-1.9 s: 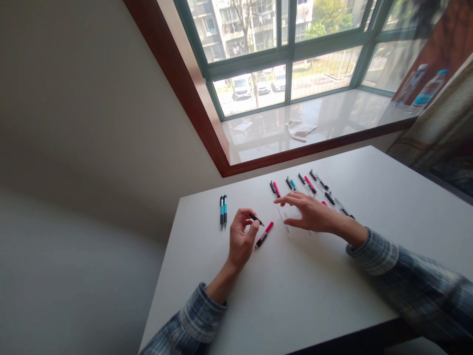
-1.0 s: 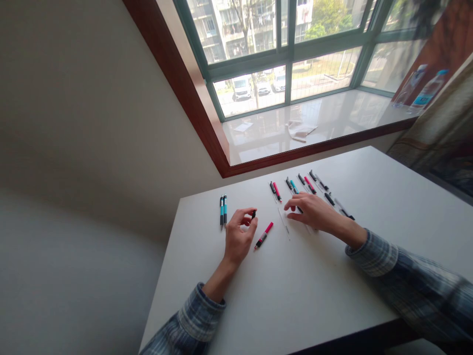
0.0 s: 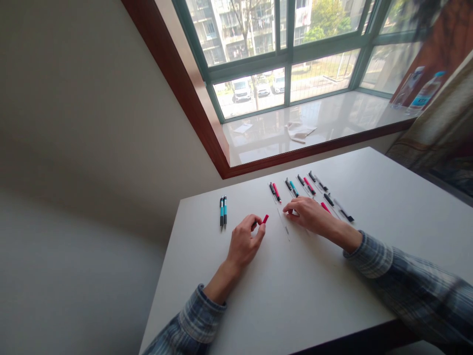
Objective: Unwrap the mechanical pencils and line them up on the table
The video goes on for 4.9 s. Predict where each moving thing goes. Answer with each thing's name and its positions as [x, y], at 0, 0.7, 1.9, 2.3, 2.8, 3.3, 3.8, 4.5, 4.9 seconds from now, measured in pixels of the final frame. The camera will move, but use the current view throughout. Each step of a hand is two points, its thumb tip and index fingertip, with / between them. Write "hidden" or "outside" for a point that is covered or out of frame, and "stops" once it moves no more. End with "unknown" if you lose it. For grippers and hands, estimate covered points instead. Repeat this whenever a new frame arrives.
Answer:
red pen barrel with black grip: [265, 220] [269, 224] [269, 223] [269, 226] [263, 225] [264, 227] [259, 226] [255, 226] [248, 223]
black pen top section: hidden [259, 230] [260, 232] [262, 233] [257, 232] [259, 231] [254, 229] [251, 228] [245, 224]
thin pen refill: [284, 222] [284, 222] [284, 222] [284, 222] [284, 222] [278, 219] [279, 220] [273, 215] [271, 214]
left hand: [264, 224]/[263, 228] [270, 226]/[273, 221] [273, 227]/[276, 228] [276, 230]/[280, 230] [268, 231]/[267, 232] [272, 229]/[275, 227] [274, 226]/[273, 224] [271, 224]/[271, 229] [262, 217]/[262, 222]
right hand: [288, 214]/[285, 216] [282, 213]/[279, 214] [277, 218]/[275, 217] [275, 226]/[272, 224] [288, 235]/[285, 227] [287, 233]/[286, 230] [277, 231]/[274, 227] [280, 224]/[280, 225] [283, 224]/[279, 227]

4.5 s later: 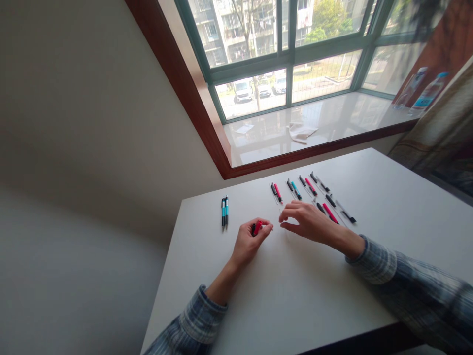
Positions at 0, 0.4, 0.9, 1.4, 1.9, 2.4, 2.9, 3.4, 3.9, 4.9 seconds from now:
red pen barrel with black grip: [257, 228] [250, 224] [244, 221] [236, 222] [237, 221] [240, 222] [241, 223] [251, 224] [261, 224] [274, 231]
black pen top section: [253, 229] [246, 225] [241, 224] hidden hidden hidden hidden [247, 225] [254, 225] [268, 227]
thin pen refill: [277, 218] [274, 217] [275, 223] [270, 212] [264, 218] [264, 219] [266, 220] [268, 221] [280, 211] [281, 214]
left hand: [273, 225]/[273, 231] [264, 218]/[264, 223] [258, 215]/[258, 216] [251, 212]/[252, 212] [253, 213]/[254, 212] [258, 216]/[256, 214] [259, 216]/[256, 215] [265, 221]/[264, 218] [263, 227]/[262, 233] [276, 229]/[280, 229]
right hand: [281, 226]/[281, 226] [284, 225]/[280, 229] [287, 217]/[288, 224] [281, 215]/[277, 218] [278, 222]/[274, 225] [277, 225]/[273, 227] [277, 227]/[273, 229] [276, 228]/[274, 230] [280, 215]/[280, 217] [279, 224]/[279, 224]

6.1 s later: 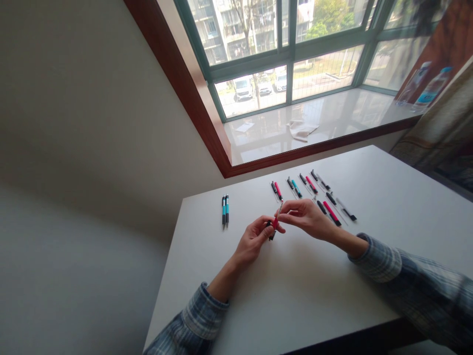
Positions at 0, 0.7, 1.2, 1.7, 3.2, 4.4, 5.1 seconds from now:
red pen barrel with black grip: [274, 228] [271, 222] [269, 218] [276, 242] [269, 221] stops
black pen top section: [268, 224] [266, 219] [261, 214] [271, 233] [292, 188] [285, 198] [280, 207]
thin pen refill: [280, 208] [274, 200] [269, 196] [287, 220] [277, 207] [276, 211] hidden
left hand: [276, 226]/[280, 228] [272, 220]/[276, 218] [267, 217]/[269, 205] [272, 240]/[277, 207] [268, 224]/[269, 222] stops
right hand: [279, 219]/[278, 222] [279, 220]/[280, 222] [280, 214]/[279, 212] [272, 238]/[266, 236] [291, 192]/[286, 182] [285, 201]/[278, 195] [282, 210]/[274, 205]

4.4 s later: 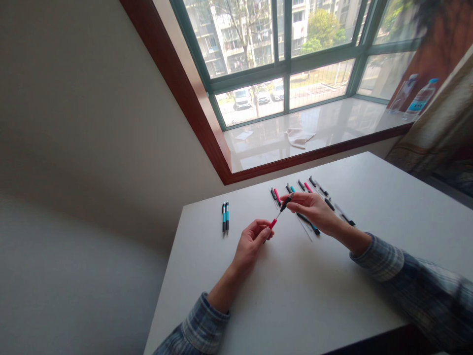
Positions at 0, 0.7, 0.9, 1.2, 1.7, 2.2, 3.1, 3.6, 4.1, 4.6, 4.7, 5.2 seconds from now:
black pen top section: [286, 202] [281, 212] stops
right hand: [286, 206]/[279, 200] [283, 214]/[276, 210] [283, 214]/[276, 211] [282, 216]/[280, 216] [284, 218]/[278, 213] [282, 218]/[281, 214] [284, 213]/[279, 209] [283, 213]/[284, 213] stops

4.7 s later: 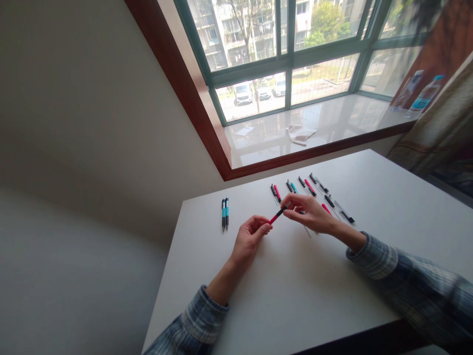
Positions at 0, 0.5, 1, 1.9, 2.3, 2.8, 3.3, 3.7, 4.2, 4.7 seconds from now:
black pen top section: [281, 211] [281, 210] [281, 211] [281, 211] [282, 212] [283, 213] [282, 211] [282, 212] [287, 204] [289, 203]
left hand: [272, 226]/[270, 225] [272, 226]/[270, 225] [272, 226]/[270, 225] [272, 226]/[270, 225] [272, 227]/[270, 226] [275, 230]/[270, 229] [276, 228]/[280, 226] [272, 225]/[279, 239] [266, 226]/[278, 214] [265, 231]/[270, 226]
right hand: [282, 212]/[282, 210] [282, 213]/[281, 210] [281, 216]/[283, 215] [281, 216]/[280, 212] [281, 217]/[278, 215] [279, 217]/[280, 219] [280, 214]/[277, 215] [280, 216]/[279, 217] [284, 205]/[292, 214] [286, 203]/[293, 212]

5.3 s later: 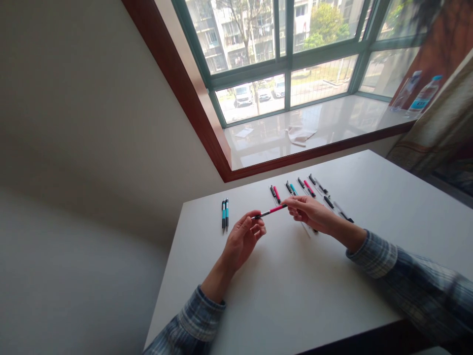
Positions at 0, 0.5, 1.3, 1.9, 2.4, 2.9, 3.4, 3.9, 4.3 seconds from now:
red pen barrel with black grip: [268, 213] [260, 228] [219, 219] [212, 220] [213, 219] [219, 207] stops
black pen top section: [285, 205] [279, 243] [230, 226] [218, 227] [218, 230] [220, 229] hidden hidden hidden
left hand: [252, 218]/[260, 214] [246, 213]/[252, 209] [185, 218]/[190, 215] [199, 217]/[201, 213] [201, 217]/[203, 213] [205, 214]/[207, 211] [226, 214]/[230, 211] [229, 215]/[234, 213] [229, 216]/[234, 215]
right hand: [284, 204]/[290, 211] [281, 246]/[280, 244] [230, 230]/[229, 220] [219, 230]/[216, 220] [217, 231]/[216, 228] [241, 209]/[239, 207] [280, 198]/[277, 199] [280, 196]/[278, 197] [274, 192]/[260, 179]

